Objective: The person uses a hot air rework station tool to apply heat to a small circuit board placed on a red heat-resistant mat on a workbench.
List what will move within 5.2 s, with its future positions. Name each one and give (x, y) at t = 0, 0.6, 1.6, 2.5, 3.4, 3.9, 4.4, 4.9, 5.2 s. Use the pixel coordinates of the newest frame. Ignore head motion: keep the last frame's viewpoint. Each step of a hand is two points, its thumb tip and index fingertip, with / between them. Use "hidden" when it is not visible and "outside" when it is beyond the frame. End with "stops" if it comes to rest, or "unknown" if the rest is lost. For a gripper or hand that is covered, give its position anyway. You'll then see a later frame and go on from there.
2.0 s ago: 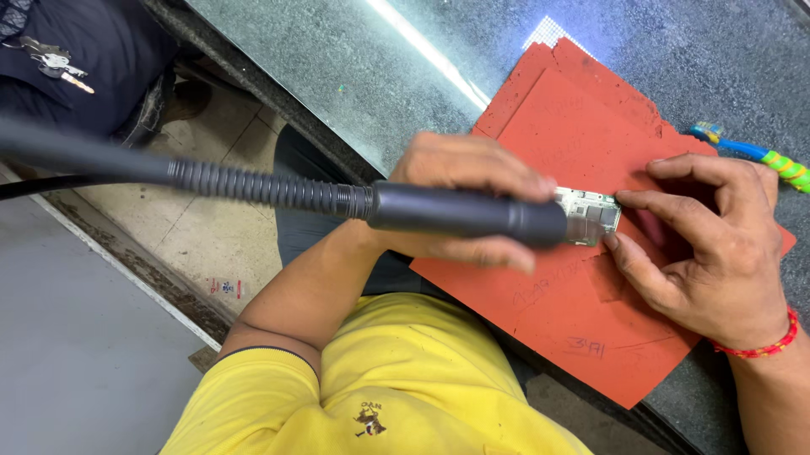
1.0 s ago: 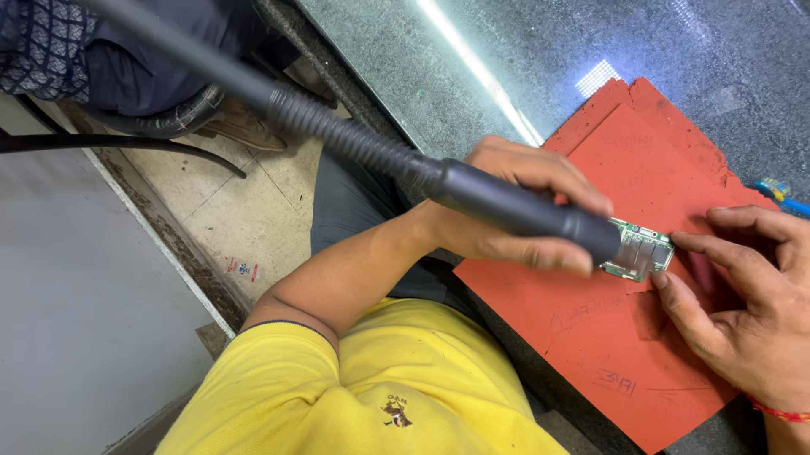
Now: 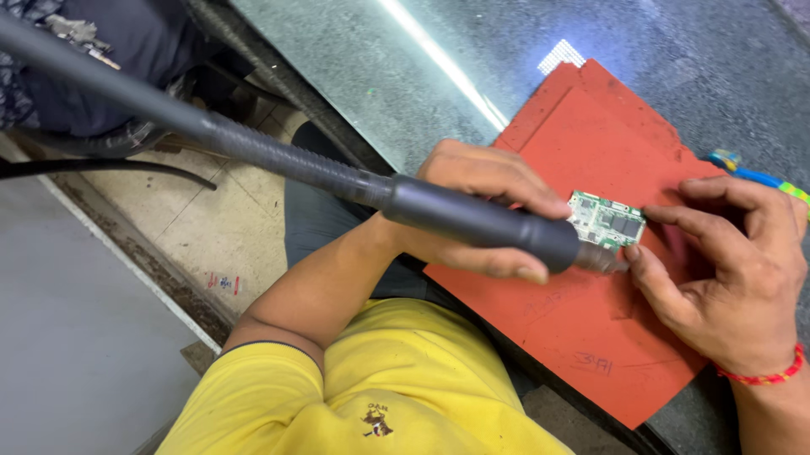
black hot air gun with hose: (483, 221) (474, 213) (468, 218) (476, 191) (487, 193) (483, 196) (484, 203) (474, 180) (473, 181)
left hand: (545, 256)/(555, 198) (538, 256)/(549, 191) (542, 244)/(540, 180) (551, 238)/(548, 172) (555, 248)/(555, 177) (544, 251)/(558, 185) (547, 244)/(550, 184) (547, 224)/(548, 162) (550, 225)/(550, 163)
right hand: (638, 246)/(666, 217) (637, 245)/(658, 207) (641, 235)/(668, 201) (638, 241)/(661, 206) (633, 247)/(655, 213) (633, 243)/(655, 208) (613, 254)/(647, 204) (622, 244)/(660, 197) (619, 253)/(650, 202)

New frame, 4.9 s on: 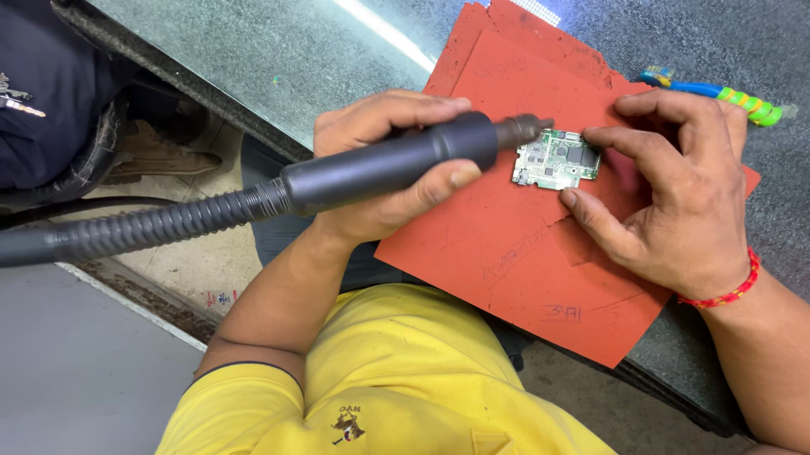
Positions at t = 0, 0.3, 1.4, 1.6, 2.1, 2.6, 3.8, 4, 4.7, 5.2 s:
black hot air gun with hose: (390, 163) (387, 165) (406, 187) (390, 164) (367, 163) (375, 165) (385, 157) (393, 183) (372, 153) (403, 181)
left hand: (474, 194)/(463, 129) (475, 195)/(464, 130) (466, 190)/(467, 152) (456, 182)/(457, 139) (454, 182)/(448, 131) (464, 175)/(450, 121) (466, 197)/(461, 125) (460, 212)/(459, 137) (458, 191)/(449, 121) (475, 208)/(469, 136)
right hand: (571, 195)/(597, 140) (570, 205)/(588, 147) (573, 204)/(589, 143) (574, 198)/(593, 137) (571, 186)/(596, 126) (572, 186)/(597, 124) (584, 184)/(596, 137) (587, 177)/(600, 129) (595, 176)/(610, 128) (578, 198)/(595, 138)

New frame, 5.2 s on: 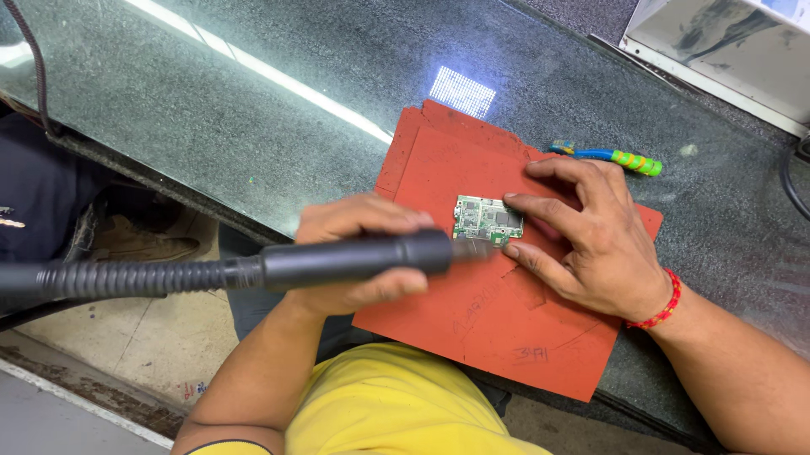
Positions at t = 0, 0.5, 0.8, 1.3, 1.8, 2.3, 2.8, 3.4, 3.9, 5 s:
black hot air gun with hose: (358, 259) (356, 254) (353, 267) (350, 244) (368, 263) (359, 242) (330, 245) (366, 234) (364, 220) (352, 232)
left hand: (422, 273)/(408, 215) (415, 272)/(403, 218) (413, 275)/(400, 215) (415, 266)/(402, 213) (417, 274)/(406, 219) (415, 259)/(406, 212) (394, 261)/(384, 207) (422, 253)/(410, 203) (415, 249)/(407, 200) (408, 244)/(391, 198)
right hand: (512, 249)/(513, 200) (519, 231)/(519, 194) (515, 234)/(512, 196) (520, 227)/(522, 192) (518, 231)/(519, 193) (506, 245)/(506, 187) (497, 236)/(500, 185) (512, 216)/(506, 181) (517, 225)/(510, 186) (511, 213)/(511, 177)

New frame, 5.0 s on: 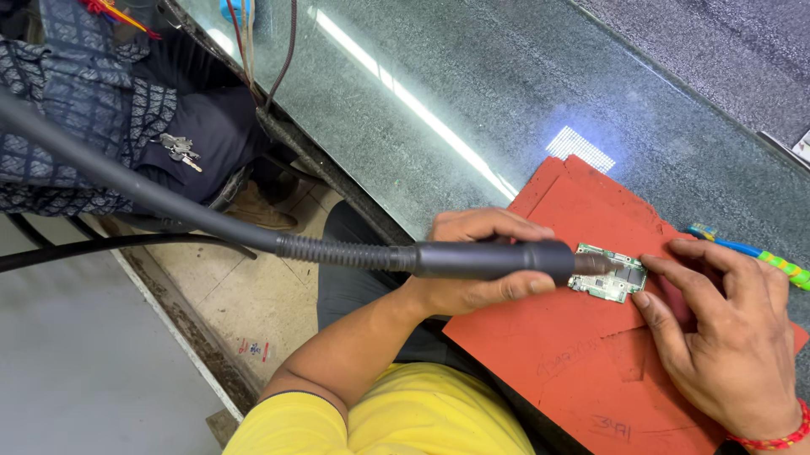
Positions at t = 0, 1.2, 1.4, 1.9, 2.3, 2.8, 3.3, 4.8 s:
black hot air gun with hose: (494, 260) (500, 270) (488, 247) (488, 264) (484, 248) (490, 286) (475, 266) (481, 267)
left hand: (545, 289)/(540, 243) (543, 298)/(545, 262) (540, 277)/(542, 244) (533, 291)/(537, 254) (543, 273)/(539, 237) (538, 317)/(544, 272) (529, 298)/(527, 264) (539, 309)/(542, 247)
right hand: (641, 299)/(653, 263) (635, 304)/(643, 268) (632, 308)/(640, 271) (633, 307)/(642, 268) (633, 311)/(642, 271) (632, 314)/(639, 277) (625, 321)/(634, 287) (626, 306)/(638, 271)

